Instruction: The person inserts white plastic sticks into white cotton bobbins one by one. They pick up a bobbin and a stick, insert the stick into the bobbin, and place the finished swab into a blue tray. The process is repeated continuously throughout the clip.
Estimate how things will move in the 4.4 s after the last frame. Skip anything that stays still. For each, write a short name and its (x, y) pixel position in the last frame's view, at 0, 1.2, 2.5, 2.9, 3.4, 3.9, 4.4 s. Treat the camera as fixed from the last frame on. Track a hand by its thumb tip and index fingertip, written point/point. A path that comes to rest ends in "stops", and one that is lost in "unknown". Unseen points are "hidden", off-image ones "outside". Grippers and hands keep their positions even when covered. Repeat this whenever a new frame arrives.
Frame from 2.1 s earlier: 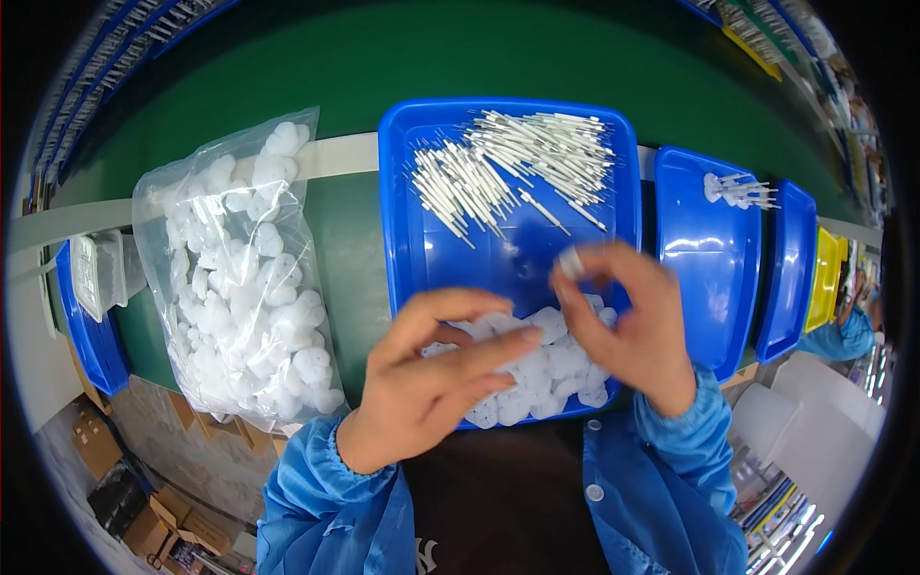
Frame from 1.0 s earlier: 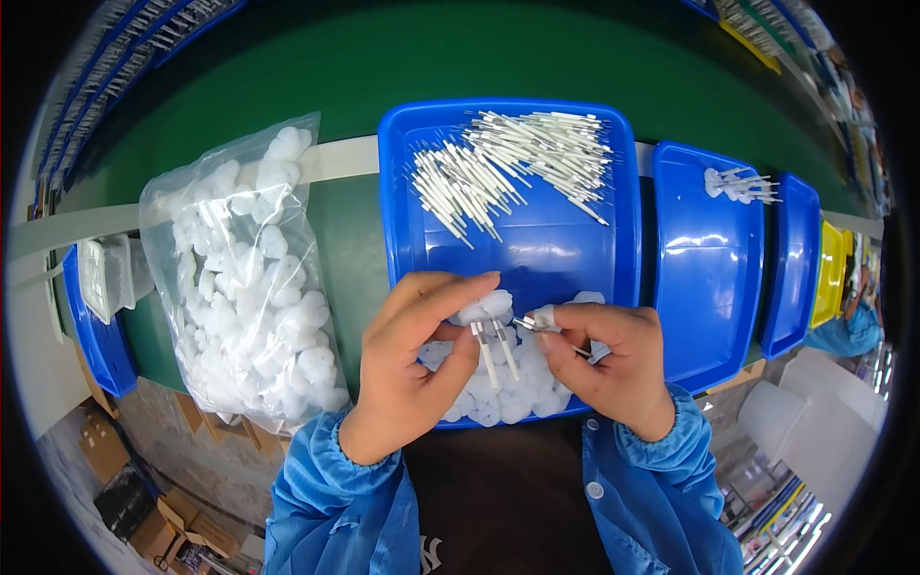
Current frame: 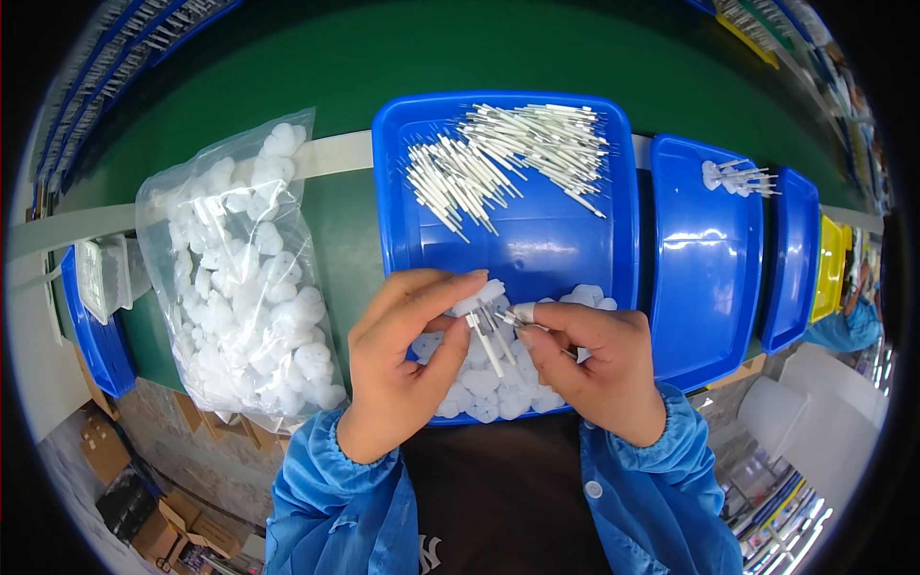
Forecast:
white plastic bobbin: (479, 299) (487, 316) (534, 345) (545, 289) (556, 238) (679, 186) (701, 172)
white plastic stick: (487, 349) (506, 361) hidden hidden hidden hidden hidden
white plastic stick: (532, 329) (505, 313) hidden hidden hidden hidden hidden
left hand: (459, 322)/(477, 276) (464, 345)/(487, 300) (502, 366)/(547, 307) (495, 327)/(532, 256) (511, 268)/(550, 211) (512, 296)/(536, 254) (538, 331)/(550, 289)
right hand: (527, 335)/(527, 317) (506, 328)/(515, 322) (544, 347)/(551, 319) (564, 305)/(569, 279) (579, 253)/(585, 235) (680, 208)/(690, 200) (628, 227)/(631, 212)

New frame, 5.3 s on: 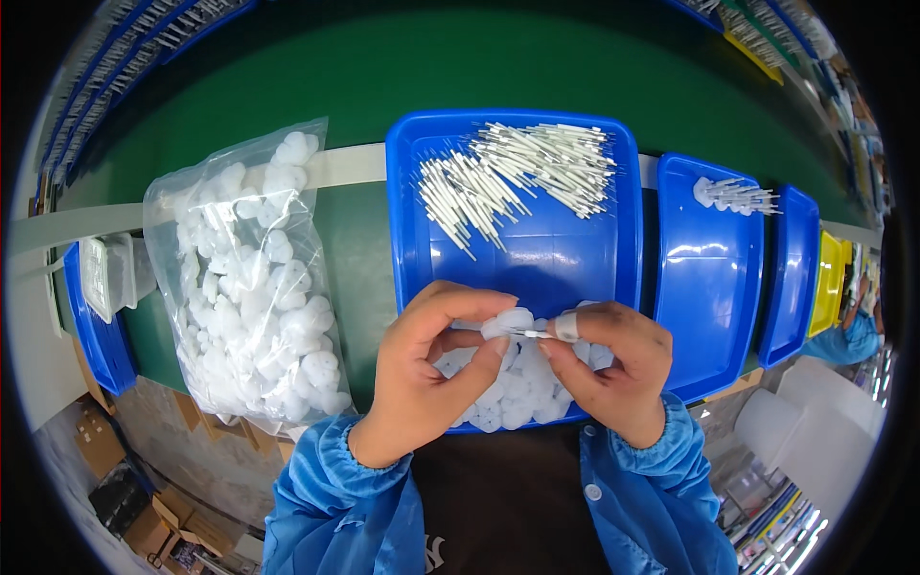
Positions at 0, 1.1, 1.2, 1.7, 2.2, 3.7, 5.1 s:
white plastic bobbin: (506, 323) (495, 314) (493, 314) (510, 334) (523, 350) (502, 302) (512, 324)
white plastic stick: (538, 333) (519, 315) (516, 313) hidden hidden (529, 340) hidden
left hand: (501, 345)/(508, 295) (482, 336)/(501, 292) (482, 339)/(499, 293) (513, 358)/(515, 302) (513, 366)/(535, 329) (490, 326)/(510, 277) (503, 351)/(511, 301)
right hand: (539, 346)/(554, 328) (530, 324)/(534, 316) (522, 328)/(532, 318) (532, 346)/(544, 309) (537, 352)/(547, 328) (540, 339)/(550, 315) (529, 338)/(540, 318)

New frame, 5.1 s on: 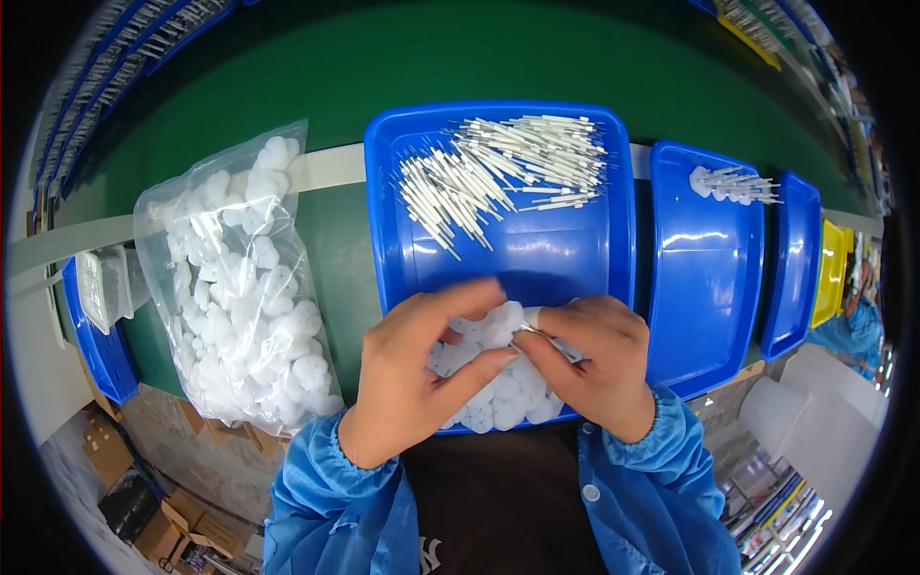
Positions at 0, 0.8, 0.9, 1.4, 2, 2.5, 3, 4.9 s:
white plastic bobbin: (499, 325) (527, 356) (515, 350) (491, 333) (494, 323) (490, 316) (489, 320) (537, 268)
white plastic stick: (532, 331) hidden hidden hidden (524, 371) (523, 358) (516, 355) hidden
white plastic stick: hidden hidden hidden hidden (549, 345) (521, 327) (513, 320) hidden
left hand: (491, 351)/(497, 301) (517, 375)/(536, 341) (519, 382)/(531, 342) (471, 350)/(497, 298) (479, 352)/(507, 286) (470, 342)/(497, 295) (471, 339)/(500, 299) (492, 303)/(524, 215)
right hand: (517, 338)/(528, 318) (544, 353)/(544, 325) (559, 318)/(563, 292) (562, 215)/(551, 193) (538, 350)/(547, 329) (523, 349)/(530, 329) (514, 332)/(525, 323) (572, 277)/(564, 262)

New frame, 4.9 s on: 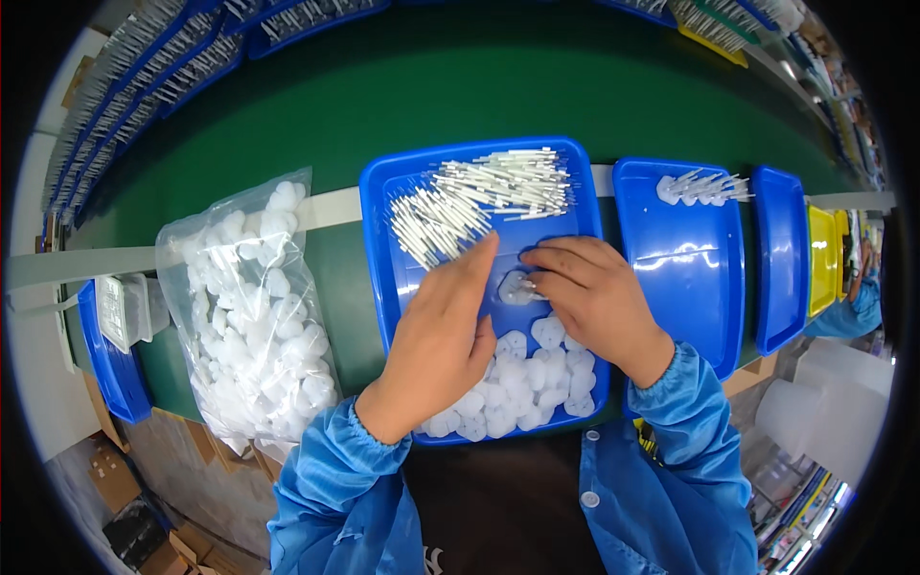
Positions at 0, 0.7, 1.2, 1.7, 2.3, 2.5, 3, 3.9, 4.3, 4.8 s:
white plastic bobbin: (516, 287) (573, 240) (643, 191) stops
white plastic bobbin: hidden hidden hidden hidden hidden (483, 341) (463, 329) (474, 335) (475, 341) (480, 348)
white plastic stick: hidden hidden hidden hidden (504, 361) (512, 361) (516, 352) (501, 340) (495, 337) hidden
left hand: (477, 321)/(495, 239) (485, 298)/(495, 266) (440, 341)/(453, 311) (434, 347)/(450, 316) (466, 367)/(475, 347) (477, 360)/(487, 333) (457, 349)/(459, 297) (463, 354)/(474, 316) (468, 359)/(479, 319) (485, 375)/(481, 321)
right hand: (550, 294)/(540, 280) (591, 255)/(599, 245) (626, 239)/(631, 231) (505, 220)/(505, 209) (518, 371)/(531, 351) (516, 371)/(516, 351) (509, 361)/(510, 339) (499, 353)/(506, 341) (493, 350)/(508, 338) (497, 361)/(509, 346)

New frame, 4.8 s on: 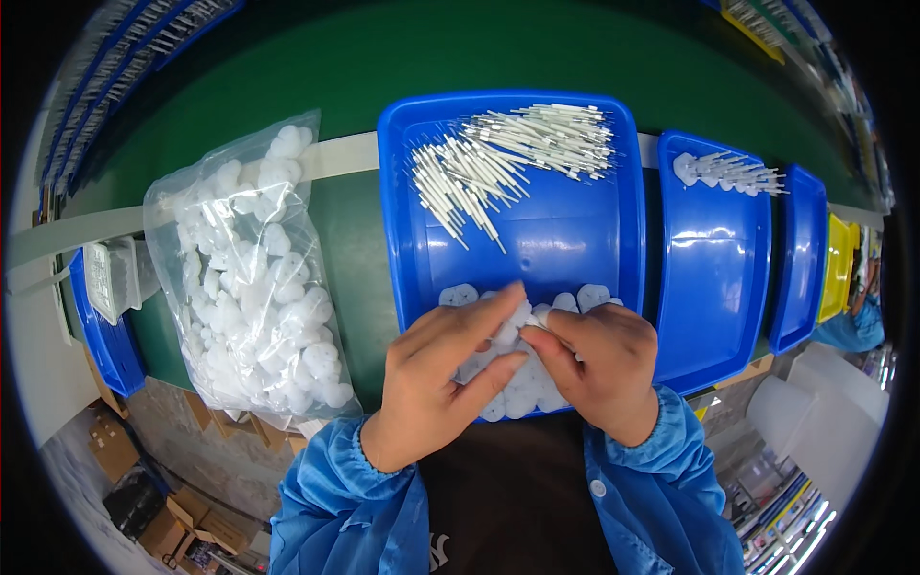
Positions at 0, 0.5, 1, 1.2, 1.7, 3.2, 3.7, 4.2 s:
white plastic bobbin: (510, 322) (525, 342) (526, 360) (472, 372) (486, 310) (488, 312) (484, 321) (512, 322)
white plastic stick: hidden hidden hidden (458, 432) (505, 359) hidden hidden hidden
white plastic stick: hidden hidden hidden hidden (542, 340) (507, 318) (505, 329) hidden
left hand: (512, 352)/(515, 292) (528, 364)/(529, 316) (525, 390)/(519, 336) (493, 385)/(483, 336) (483, 332)/(490, 286) (478, 332)/(493, 292) (483, 341)/(492, 297) (507, 350)/(502, 297)
right hand: (526, 337)/(543, 322) (534, 356)/(546, 309) (548, 349)/(552, 322) (528, 232)/(526, 216) (543, 348)/(537, 324) (511, 323)/(525, 316) (511, 325)/(524, 326) (527, 344)/(541, 296)

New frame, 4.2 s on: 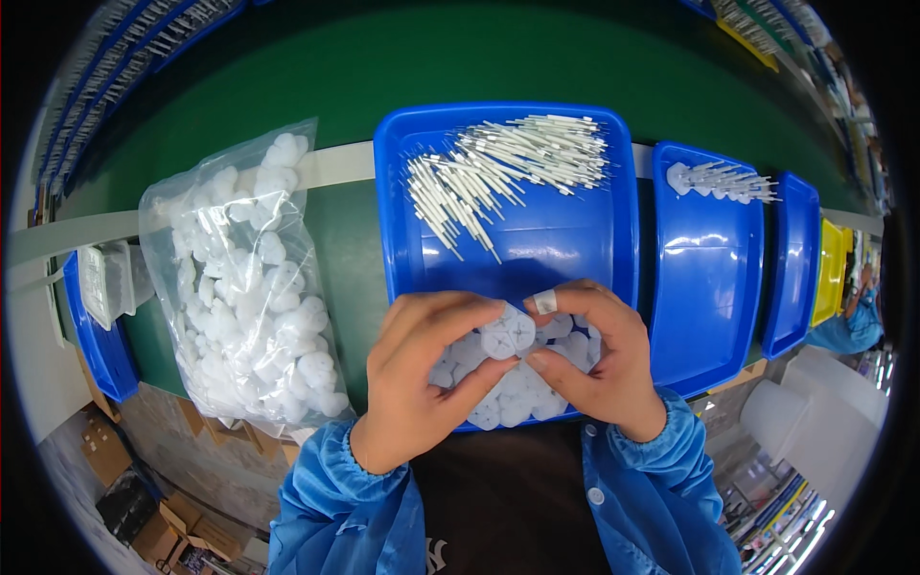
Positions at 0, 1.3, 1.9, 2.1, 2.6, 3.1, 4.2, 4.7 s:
white plastic bobbin: (506, 332) (475, 320) (498, 324) (485, 317) (492, 317) (495, 319) (530, 343) (536, 337)
white plastic stick: hidden hidden (502, 380) (488, 370) (505, 364) (515, 362) hidden hidden
white plastic stick: hidden (586, 218) (551, 351) (547, 353) (522, 332) (518, 319) hidden hidden
left hand: (501, 359)/(496, 307) (466, 355)/(478, 289) (483, 347)/(508, 288) (472, 348)/(492, 287) (470, 339)/(496, 293) (475, 342)/(505, 300) (505, 364)/(536, 316) (504, 357)/(539, 305)
right hand: (520, 353)/(534, 306) (573, 245)/(576, 217) (537, 356)/(548, 336) (534, 357)/(544, 337) (520, 351)/(527, 333) (519, 332)/(530, 323) (541, 356)/(544, 312) (554, 334)/(557, 310)

